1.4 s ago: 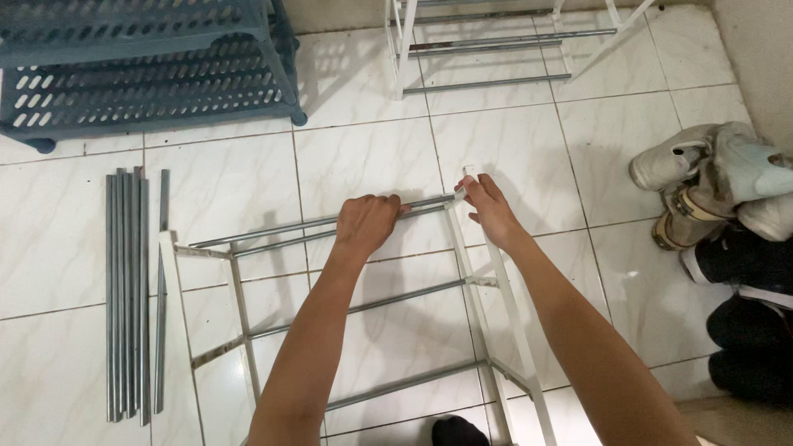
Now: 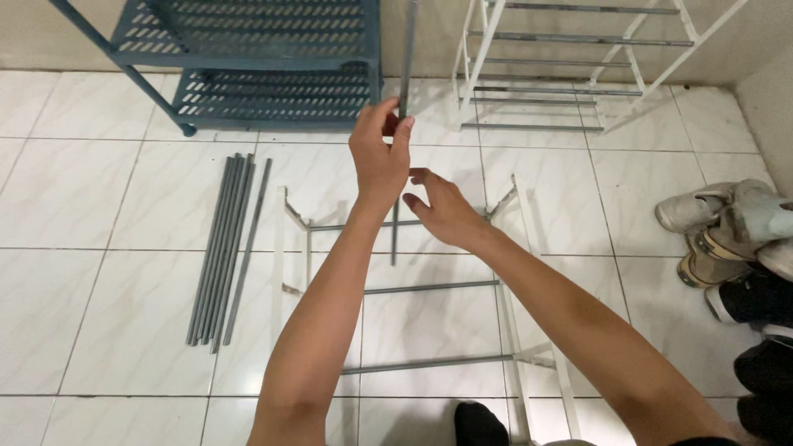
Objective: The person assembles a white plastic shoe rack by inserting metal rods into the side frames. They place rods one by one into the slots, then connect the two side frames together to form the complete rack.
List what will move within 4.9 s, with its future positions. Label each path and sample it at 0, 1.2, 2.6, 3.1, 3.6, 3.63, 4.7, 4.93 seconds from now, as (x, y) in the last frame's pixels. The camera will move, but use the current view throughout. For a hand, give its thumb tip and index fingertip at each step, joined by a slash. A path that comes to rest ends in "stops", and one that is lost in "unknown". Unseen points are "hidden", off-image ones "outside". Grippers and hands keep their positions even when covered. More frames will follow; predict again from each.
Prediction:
white shoe rack with gray rods: (415, 316) (415, 316) (415, 316) (415, 316) (415, 316) (415, 316) (398, 286) (396, 278)
gray metal rod: (403, 121) (234, 203) (226, 254) (219, 258) (191, 265) (191, 265) hidden hidden
gray metal rod: (403, 290) (403, 290) (403, 290) (403, 290) (403, 290) (403, 290) (390, 245) (387, 238)
gray metal rod: (396, 224) (396, 224) (396, 224) (396, 224) (396, 224) (396, 224) (377, 187) (375, 182)
left hand: (411, 119)/(402, 101) (232, 267)/(229, 255) (234, 281)/(233, 271) (231, 278)/(231, 273) (265, 268)/(261, 251) (270, 270)/(261, 250) (272, 222)/(261, 196) (273, 214)/(261, 188)
right hand: (408, 195)/(410, 175) (242, 251)/(250, 247) (257, 249)/(247, 243) (257, 249)/(246, 245) (269, 240)/(254, 228) (278, 243)/(262, 231) (387, 309)/(388, 300) (384, 310)/(386, 303)

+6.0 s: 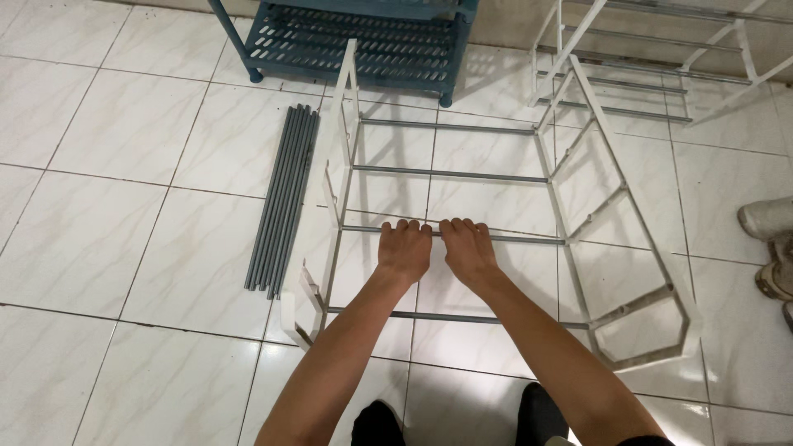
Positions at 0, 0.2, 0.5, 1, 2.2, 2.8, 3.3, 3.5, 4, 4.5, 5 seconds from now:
white shoe rack with gray rods: (458, 217) (467, 209) (477, 194) (482, 190) (495, 130) (479, 123) (476, 140) (473, 164) (458, 209) (439, 209) (428, 194)
gray metal rod: (451, 173) (455, 171) (464, 165) (464, 161) (470, 217) (456, 203) (460, 224) (462, 244) (451, 263) (435, 252) (426, 233)
gray metal rod: (447, 126) (451, 128) (463, 132) (461, 131) (464, 245) (448, 231) (467, 284) (468, 331) (457, 378) (444, 358) (443, 334)
left hand: (416, 250)/(420, 238) (420, 236)/(426, 229) (429, 216)/(432, 216) (429, 194)/(429, 196) (449, 80)/(441, 70) (443, 168)/(438, 142) (445, 137)/(440, 128) (447, 133)/(440, 124) (436, 157)/(427, 157) (422, 160)/(413, 161) (410, 142)/(403, 144)
right hand: (455, 243)/(447, 237) (461, 233)/(455, 229) (447, 237)/(458, 228) (463, 291)/(467, 291) (516, 136)/(515, 130) (503, 158)/(505, 152) (519, 128)/(513, 125) (518, 127)/(513, 124) (493, 158)/(490, 156) (476, 162)/(471, 162) (460, 147)/(457, 148)

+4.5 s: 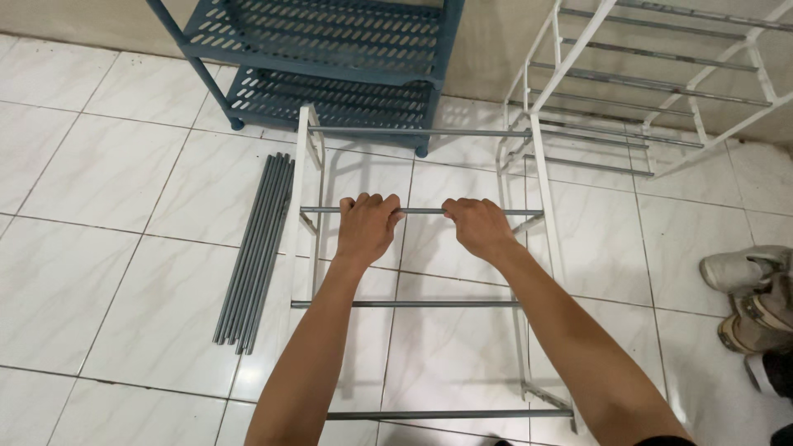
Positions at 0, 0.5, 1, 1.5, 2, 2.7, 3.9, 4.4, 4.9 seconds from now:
white shoe rack with gray rods: (419, 260) (408, 243) (412, 242) (430, 238) (424, 227) (415, 233) (422, 239) stops
gray metal rod: (415, 304) (406, 283) (418, 272) (426, 261) (422, 246) (411, 258) (416, 261) stops
gray metal rod: (424, 415) (423, 390) (428, 376) (437, 356) (435, 341) (425, 355) (437, 357) stops
left hand: (401, 212)/(393, 214) (391, 195)/(384, 196) (390, 193)/(388, 187) (479, 232)/(481, 210) (493, 271)/(496, 241) (494, 255)/(484, 253) (494, 268)/(477, 253) (501, 257)/(478, 250) (500, 256)/(480, 249)
right hand: (454, 215)/(449, 214) (440, 198)/(436, 199) (442, 192)/(435, 173) (551, 217)/(558, 202) (530, 261)/(551, 219) (537, 262)/(530, 251) (539, 250)/(546, 215) stops

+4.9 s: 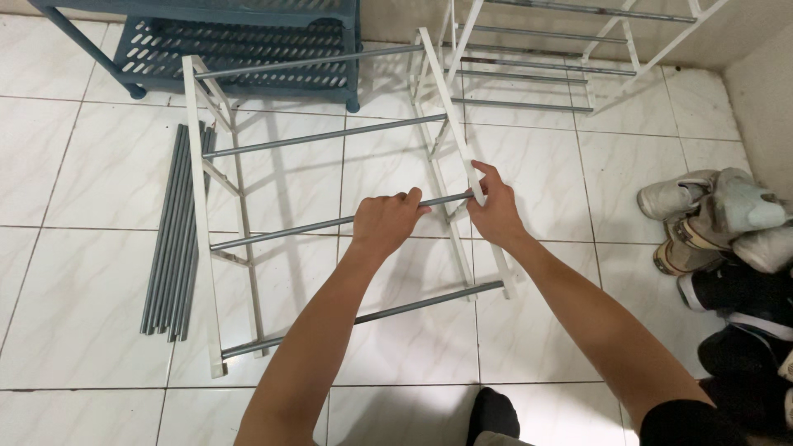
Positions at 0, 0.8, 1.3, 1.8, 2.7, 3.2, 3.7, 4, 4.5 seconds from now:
left hand: (428, 211)/(407, 205) (431, 208)/(411, 206) (434, 209)/(415, 206) (437, 203)/(417, 203) (438, 199)/(419, 208) (435, 208)/(410, 209) (438, 200)/(418, 216) (440, 202)/(417, 209) (376, 227)/(374, 206)
right hand: (473, 199)/(474, 162) (471, 198)/(474, 166) (473, 196)/(476, 162) (474, 197)/(473, 161) (475, 199)/(474, 162) (474, 199)/(472, 162) (473, 199)/(472, 163) (474, 199)/(475, 161) (409, 218)/(400, 175)

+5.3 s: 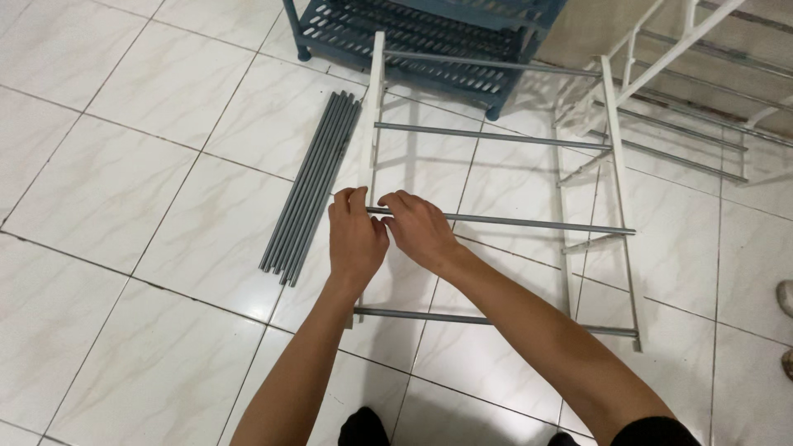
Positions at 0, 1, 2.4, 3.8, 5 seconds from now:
gray metal rod: (498, 221) (491, 225) (491, 227) (414, 193) (318, 191)
left hand: (371, 224)/(364, 192) (366, 222)/(360, 192) (367, 222)/(360, 193) (353, 228)/(339, 224) (326, 228)/(323, 224)
right hand: (388, 221)/(384, 207) (396, 210)/(389, 218) (394, 218)/(400, 215) (398, 205)/(393, 201) (365, 193)/(378, 155)

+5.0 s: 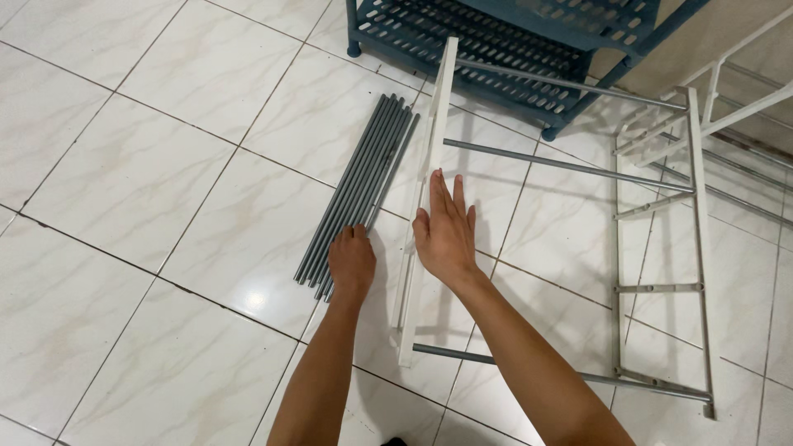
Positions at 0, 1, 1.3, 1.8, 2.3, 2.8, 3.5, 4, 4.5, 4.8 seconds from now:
white shoe rack with gray rods: (558, 229) (558, 229) (551, 239) (563, 245) (558, 238) stops
gray metal rod: (372, 208) (383, 272) stops
left hand: (365, 239)/(362, 235) (416, 292)/(407, 260) (412, 291)/(400, 261) (409, 348)/(394, 299) (403, 344)/(391, 300) (404, 346)/(393, 301) (397, 347)/(393, 303) (397, 347)/(394, 302) (406, 348)/(396, 302) (399, 343)/(395, 301)
right hand: (421, 215)/(439, 173) (424, 285)/(428, 269) (419, 324)/(419, 317) (416, 349)/(415, 340) (414, 340)/(416, 337) (411, 331)/(414, 332) (413, 343)/(415, 340) (410, 337)/(408, 338) (417, 344)/(420, 339) (419, 337)/(418, 337)

